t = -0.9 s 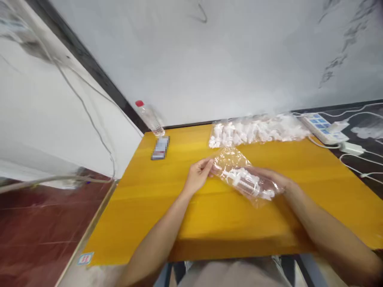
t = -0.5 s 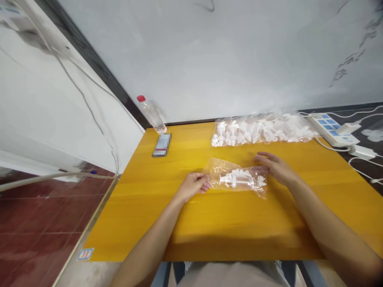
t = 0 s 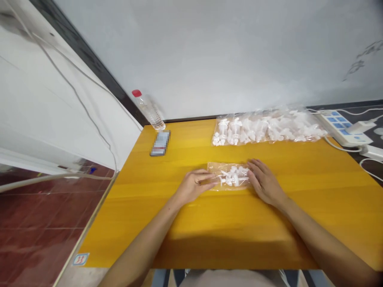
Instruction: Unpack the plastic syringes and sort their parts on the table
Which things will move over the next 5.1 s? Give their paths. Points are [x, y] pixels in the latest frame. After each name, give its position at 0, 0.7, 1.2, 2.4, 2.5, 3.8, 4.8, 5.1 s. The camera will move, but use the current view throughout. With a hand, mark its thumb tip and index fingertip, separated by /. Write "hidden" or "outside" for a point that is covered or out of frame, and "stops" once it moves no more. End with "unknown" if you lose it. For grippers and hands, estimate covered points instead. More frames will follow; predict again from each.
clear plastic bag: [230, 176] [235, 172] [242, 169] [253, 167] stops
white syringe plunger: [220, 178] [199, 174] [166, 168] [206, 181] [207, 180] [181, 185] [164, 182] [164, 171]
clear syringe barrel: [238, 179] [224, 173] [192, 166] [222, 183] [222, 182] [200, 183] [179, 173] [178, 161]
white syringe cap: hidden hidden [209, 164] [240, 181] [243, 182] [219, 179] [207, 162] [203, 163]
left hand: [216, 184]/[217, 178] [186, 174]/[186, 175] [150, 166]/[154, 169] [214, 176]/[213, 182] [215, 177]/[213, 180] [189, 189]/[186, 180] [169, 176]/[168, 177] [171, 168]/[166, 166]
right hand: [249, 174]/[245, 165] [259, 168]/[252, 160] [267, 162]/[262, 154] [236, 176]/[246, 189] [236, 176]/[243, 185] [215, 172]/[227, 188] [206, 162]/[208, 167] [201, 164]/[206, 167]

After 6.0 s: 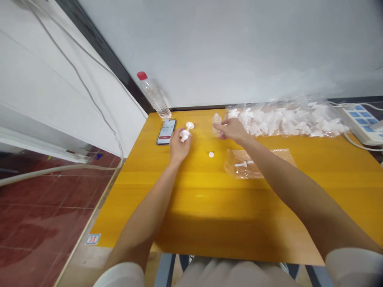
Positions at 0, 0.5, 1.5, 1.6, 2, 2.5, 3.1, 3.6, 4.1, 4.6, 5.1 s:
clear plastic bag: [261, 163] [261, 163] [261, 163] [261, 163] [261, 163] [261, 163] [261, 163] [261, 163] [264, 165] [253, 165] [251, 166]
white syringe plunger: [186, 132] [188, 114] [188, 111] [188, 111] [185, 118] stops
clear syringe barrel: [217, 125] [194, 117] [195, 116] [194, 116] [195, 115] [194, 115] stops
white syringe cap: [211, 154] [211, 154] [211, 154] [211, 154] [211, 154] [196, 102] [199, 110] [198, 114] stops
left hand: [190, 136]/[186, 130] [190, 116]/[188, 112] [197, 125]/[192, 111] [198, 125]/[193, 110] [215, 153]/[213, 142] [194, 102]/[194, 101] [198, 114]/[199, 113] [201, 125]/[201, 125] [237, 171]/[235, 169] [235, 173]/[241, 171] [239, 180]/[244, 174]
right hand: [213, 123]/[219, 130] [192, 112]/[199, 117] [197, 117]/[197, 121] [197, 117]/[197, 121] [196, 114]/[198, 118] [193, 113]/[195, 119] [190, 117]/[192, 122] [203, 118]/[207, 122] [265, 164]/[264, 157] [264, 163]/[262, 148] [265, 164]/[261, 155]

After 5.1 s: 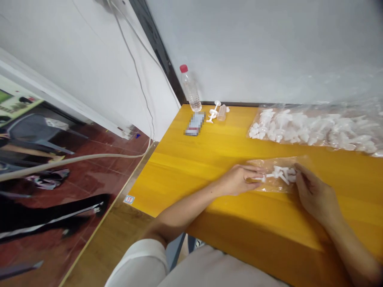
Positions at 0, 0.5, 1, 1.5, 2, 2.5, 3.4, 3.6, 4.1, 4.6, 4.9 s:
clear plastic bag: [279, 174] [276, 175] [278, 172] [282, 178] [285, 180] [285, 185] [319, 184] [340, 186] [354, 187] stops
short white nozzle: hidden hidden hidden hidden hidden hidden [267, 183] [267, 183] [269, 169] [234, 112] [230, 109]
white nozzle: hidden hidden hidden hidden hidden hidden hidden hidden [241, 165] [224, 134] [228, 112]
left hand: [263, 185]/[269, 180] [264, 189]/[271, 175] [262, 186]/[271, 170] [265, 187]/[274, 176] [264, 190]/[274, 182] [274, 195]/[280, 189] [256, 179]/[260, 177] [254, 172]/[259, 164] [235, 174]/[244, 171] [225, 136]/[224, 135] [228, 112]/[227, 111]
right hand: [297, 176]/[293, 164] [286, 178]/[283, 170] [279, 178]/[274, 169] [273, 186]/[268, 169] [276, 187]/[274, 170] [277, 191]/[274, 174] [328, 192]/[331, 174] [343, 188]/[345, 174] [268, 170]/[262, 172] [234, 115]/[232, 113] [229, 115]/[228, 114]

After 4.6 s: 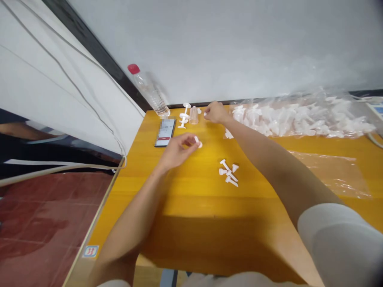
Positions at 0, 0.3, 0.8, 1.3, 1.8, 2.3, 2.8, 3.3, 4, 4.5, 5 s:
white nozzle: [198, 142] [199, 115] [199, 116] [200, 120] hidden hidden hidden hidden hidden hidden hidden
long white nozzle: [225, 164] [225, 164] [225, 164] [216, 153] [200, 121] [199, 125] [199, 125] hidden hidden hidden hidden
short white nozzle: [235, 167] [235, 167] [235, 167] [236, 169] [204, 118] [202, 121] [202, 121] hidden hidden hidden hidden
white nozzle: [223, 171] [223, 171] [223, 171] [223, 171] [223, 171] [223, 171] [219, 167] [197, 127] [201, 125] hidden hidden
long white nozzle: [231, 182] [231, 182] [231, 182] [231, 182] [231, 182] [231, 182] [231, 182] [231, 182] [215, 149] [199, 127] [197, 127]
long white nozzle: [232, 176] [232, 176] [232, 176] [232, 176] [232, 176] [232, 176] [230, 174] [225, 167] [221, 143] [204, 122] [202, 126]
left hand: [200, 143]/[199, 143] [199, 115]/[198, 114] [200, 120]/[199, 114] [214, 155]/[220, 153] [202, 122]/[201, 121] [202, 130]/[201, 124] [219, 171]/[226, 166] [197, 129]/[196, 128] [214, 151]/[220, 146] [200, 128]/[201, 126] [199, 129]/[197, 132]
right hand: [207, 117]/[205, 115] [202, 117]/[201, 116] [207, 116]/[204, 112] [236, 169]/[235, 175] [206, 120]/[204, 119] [207, 124]/[207, 124] [231, 180]/[233, 182] [232, 173]/[229, 172] [222, 145]/[225, 154] [210, 135]/[209, 131] [211, 125]/[208, 119]

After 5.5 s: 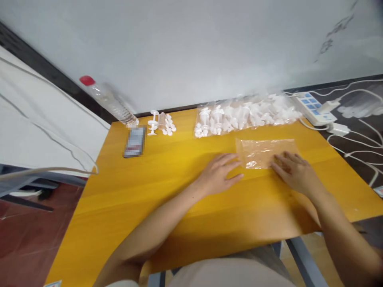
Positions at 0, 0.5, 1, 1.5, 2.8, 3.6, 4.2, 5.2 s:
clear plastic bag: [290, 153] [308, 154] [315, 159] stops
clear plastic bag: [203, 121] [205, 122] [204, 137] [208, 147] [230, 168] [234, 168] [237, 163] [263, 145]
white syringe plunger: hidden hidden [205, 129] [204, 135] [221, 170] [223, 170] [222, 160] [176, 158]
clear syringe barrel: hidden hidden hidden [208, 151] [236, 165] [239, 165] [244, 162] [207, 161]
left hand: [240, 175]/[243, 167] [209, 139]/[206, 123] [206, 157]/[207, 145] [196, 131]/[195, 130] [220, 180]/[219, 179] [220, 177]/[218, 172] [206, 164]/[209, 156] [153, 154]/[156, 155]

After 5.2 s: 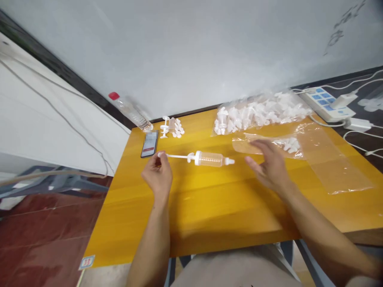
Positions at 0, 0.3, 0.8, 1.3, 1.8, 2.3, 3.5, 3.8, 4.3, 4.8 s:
white syringe plunger: [183, 157] [189, 160] [191, 165] [186, 163] [183, 164] [186, 164] [177, 159] [173, 156] [170, 154] [170, 132]
clear syringe barrel: [211, 159] [209, 158] [209, 161] [203, 159] [199, 160] [201, 161] [188, 147] [184, 146] [179, 140] [197, 124]
white syringe cap: [230, 161] [223, 156] [219, 156] [215, 156] [212, 155] [214, 156] [200, 122] [193, 117] [188, 116] [188, 116]
left hand: [162, 154]/[166, 154] [183, 158]/[183, 159] [202, 164]/[200, 164] [196, 163]/[195, 161] [191, 165]/[190, 162] [192, 163]/[193, 164] [177, 153]/[178, 154] [177, 154]/[175, 154] [174, 151]/[172, 149] [174, 134]/[169, 132]
right hand: [245, 158]/[250, 144] [220, 138]/[227, 157] [217, 142]/[227, 159] [211, 149]/[221, 162] [210, 151]/[219, 164] [212, 146]/[226, 157] [200, 123]/[205, 124] [194, 119]/[195, 115] [181, 142]/[186, 145] [193, 124]/[201, 129]

